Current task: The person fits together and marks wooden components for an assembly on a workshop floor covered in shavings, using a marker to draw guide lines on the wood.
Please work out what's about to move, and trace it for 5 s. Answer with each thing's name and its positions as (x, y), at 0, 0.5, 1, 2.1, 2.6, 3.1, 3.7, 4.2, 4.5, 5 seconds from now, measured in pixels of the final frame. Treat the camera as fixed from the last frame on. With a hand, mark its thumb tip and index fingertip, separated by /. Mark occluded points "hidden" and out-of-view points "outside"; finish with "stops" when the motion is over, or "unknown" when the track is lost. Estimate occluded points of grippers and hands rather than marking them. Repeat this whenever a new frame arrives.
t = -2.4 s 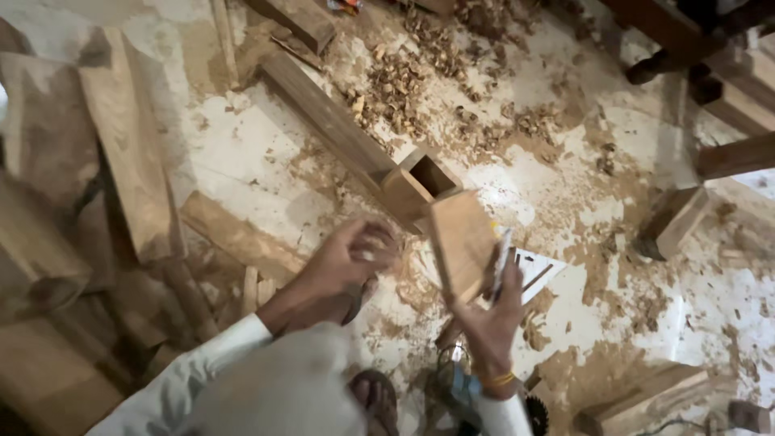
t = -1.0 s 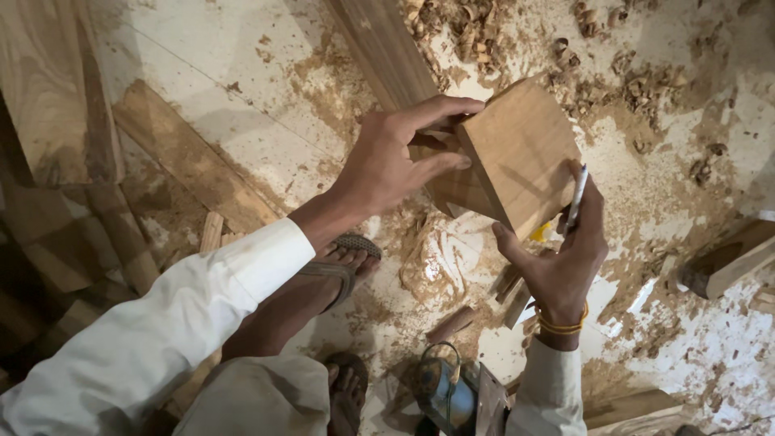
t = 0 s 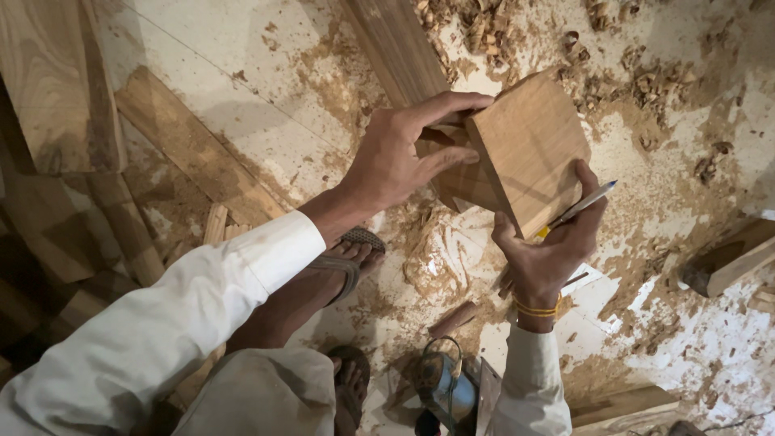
flat wooden board with clipped corners: (530, 151) (528, 150) (528, 148) (541, 151) (541, 151) (541, 151) (541, 151) (543, 156) (528, 156) (473, 49)
white marker pen: (582, 205) (578, 203) (577, 203) (585, 274) (365, 320) (344, 337) (349, 318) (382, 315) (483, 293) (518, 220)
left hand: (476, 155)/(485, 107) (498, 160)/(486, 109) (498, 149)/(487, 103) (413, 146)/(418, 137) (396, 257)/(409, 250) (409, 275)/(416, 266) (417, 279)/(426, 266) (506, 226)/(607, 188) (512, 217)/(576, 184) (509, 65)/(485, 22)
right hand: (502, 214)/(577, 170) (499, 214)/(573, 170) (501, 209)/(578, 166) (569, 284)/(537, 294) (372, 321)/(354, 318) (347, 315)/(342, 316) (350, 310)/(338, 326) (376, 310)/(351, 322) (463, 283)/(456, 278) (460, 208)/(528, 204)

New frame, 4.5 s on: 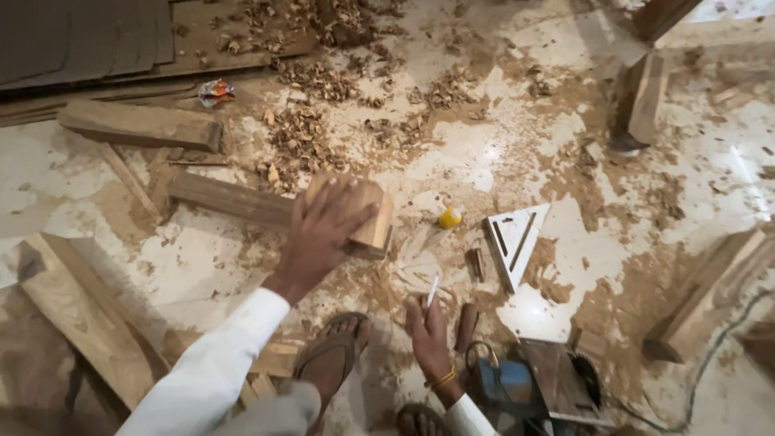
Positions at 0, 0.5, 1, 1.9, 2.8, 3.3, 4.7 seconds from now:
flat wooden board with clipped corners: (352, 210) (266, 199) (267, 215) (399, 328) (397, 319) (396, 309) (397, 305)
hollow rounded wooden block: (361, 246) (360, 239) (366, 223) outside (407, 377) (409, 349) (408, 342)
white marker pen: (431, 294) (403, 236) (401, 213) outside (451, 376) (440, 335) (430, 317)
left hand: (369, 250)/(377, 206) (271, 203)/(257, 187) (257, 224)/(255, 212) (386, 323)/(398, 303) (369, 360)/(393, 337) (359, 346)/(394, 316) (371, 340)/(383, 307)
right hand: (408, 301)/(409, 299) (363, 260)/(399, 222) (357, 245)/(382, 214) outside (442, 398)/(441, 375) (424, 347)/(441, 310) (422, 324)/(425, 303)

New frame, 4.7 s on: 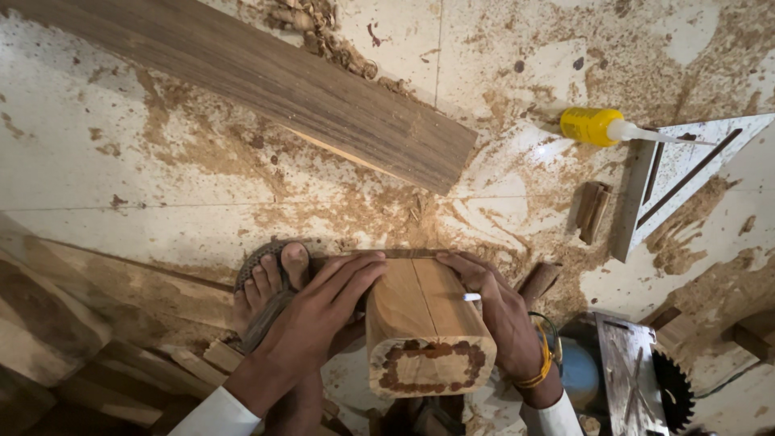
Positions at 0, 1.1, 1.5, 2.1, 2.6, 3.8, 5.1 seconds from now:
flat wooden board with clipped corners: (409, 259) (413, 260) (417, 258) (423, 261) hidden outside outside
hollow rounded wooden block: (426, 328) (426, 329) (429, 328) (428, 326) (411, 314) (387, 329) (412, 339)
white marker pen: (472, 297) (472, 296) (473, 294) (473, 292) (523, 359) outside (336, 405)
left hand: (360, 313)/(384, 264) (348, 312)/(389, 249) (345, 313)/(391, 248) (341, 309)/(392, 250) (352, 323)/(376, 268) (322, 362)/(323, 259) (401, 386)/(414, 319)
right hand: (456, 310)/(462, 264) (491, 290)/(450, 267) (480, 298)/(461, 259) (468, 296)/(455, 262) (501, 381)/(496, 385) outside (349, 412)/(328, 399)

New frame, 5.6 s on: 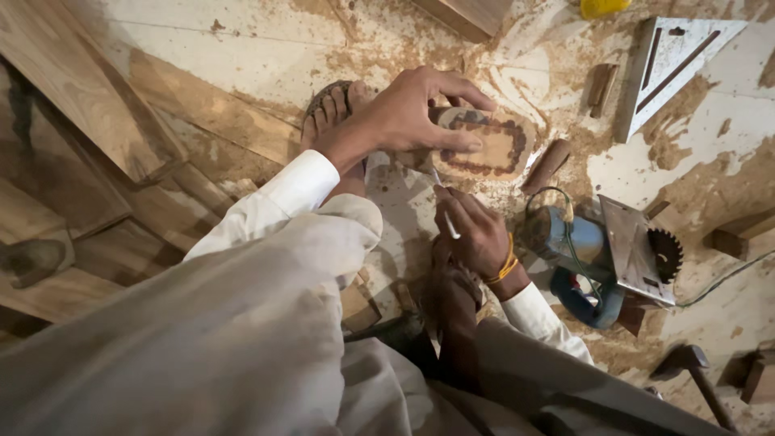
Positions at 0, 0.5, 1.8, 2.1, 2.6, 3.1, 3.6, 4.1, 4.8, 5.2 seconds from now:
hollow rounded wooden block: (480, 143) (483, 143) (475, 142) (477, 140) (464, 152) (467, 151) (469, 148) (469, 147) (472, 147) (474, 135)
white marker pen: (444, 203) (469, 208) (507, 202) (555, 176) (558, 167) (562, 164) (553, 167) (540, 190) (534, 187) (611, 145)
left hand: (474, 151)/(486, 110) (481, 150)/(493, 111) (481, 142)/(492, 103) (479, 142)/(486, 102) (465, 156)/(484, 119) (468, 156)/(492, 118) (472, 155)/(496, 116) (471, 153)/(494, 114) (476, 155)/(495, 116) (467, 200)/(494, 170)
right hand: (440, 211)/(437, 195) (458, 208)/(454, 188) (495, 194)/(492, 181) (549, 175)/(550, 161) (552, 172)/(560, 151) (554, 171)/(561, 147) (542, 182)/(555, 152) (534, 193)/(539, 172) (528, 199)/(533, 174) (603, 147)/(598, 138)

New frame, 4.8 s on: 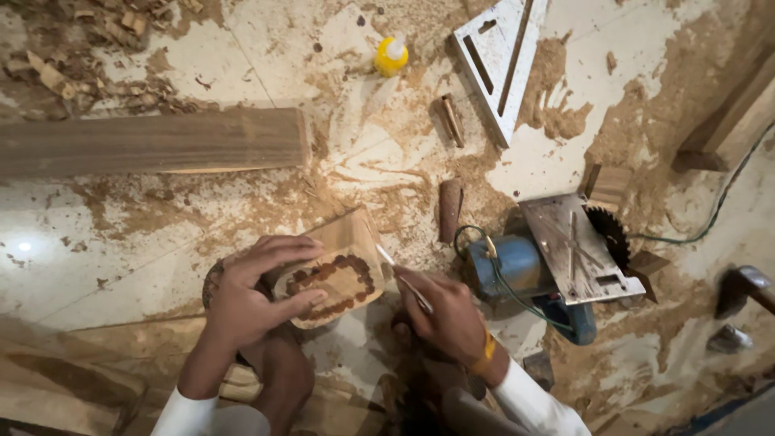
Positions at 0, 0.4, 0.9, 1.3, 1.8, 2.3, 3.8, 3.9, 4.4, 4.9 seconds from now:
hollow rounded wooden block: (332, 271) (318, 257) (313, 252) (308, 249) (309, 244) (298, 251) (278, 269) (285, 266) (306, 281) hidden
white marker pen: (403, 277) (433, 216) (362, 203) (363, 207) (372, 202) (379, 192) (284, 190) (353, 204) (302, 364) hidden
left hand: (322, 296)/(317, 253) (334, 346)/(342, 304) (325, 316)/(342, 294) (324, 306)/(337, 289) (323, 302)/(339, 283) (322, 311)/(328, 295) (305, 328)/(308, 312) (316, 325)/(312, 321) (301, 241)/(310, 255) (310, 229)/(304, 229)
right hand: (404, 291)/(395, 267) (426, 223)/(421, 212) (362, 206)/(353, 196) (367, 214)/(349, 198) (374, 204)/(363, 194) (373, 198)/(367, 193) (278, 208)/(274, 191) (346, 228)/(336, 203) (314, 357)/(282, 342) (291, 318)/(259, 305)

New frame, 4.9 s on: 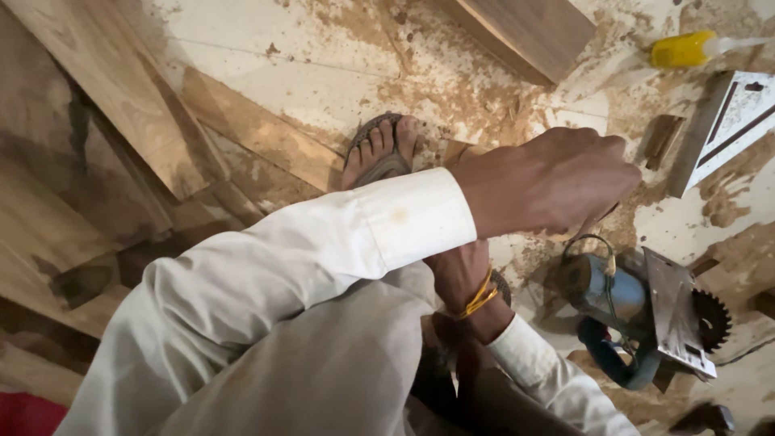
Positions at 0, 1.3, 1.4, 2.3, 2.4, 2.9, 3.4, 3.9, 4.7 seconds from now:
hollow rounded wooden block: hidden hidden hidden (552, 237) (553, 241) (552, 243) (556, 242) (553, 238) (569, 229)
white marker pen: hidden hidden hidden (510, 282) (534, 286) (532, 288) (524, 286) (514, 281) (586, 264)
left hand: (594, 192)/(608, 190) (572, 195)/(587, 204) (587, 195)/(602, 206) (561, 207)/(564, 210) (566, 209)/(564, 212) (555, 205)/(565, 211) (561, 209)/(557, 211) (561, 209)/(554, 213) (514, 239)/(563, 244)
right hand: (424, 241)/(410, 211) (447, 272)/(447, 249) (454, 271)/(451, 245) (500, 278)/(500, 263) (520, 274)/(519, 263) (515, 274)/(512, 262) (512, 269)/(509, 265) (500, 272)/(501, 262) (583, 268)/(592, 252)

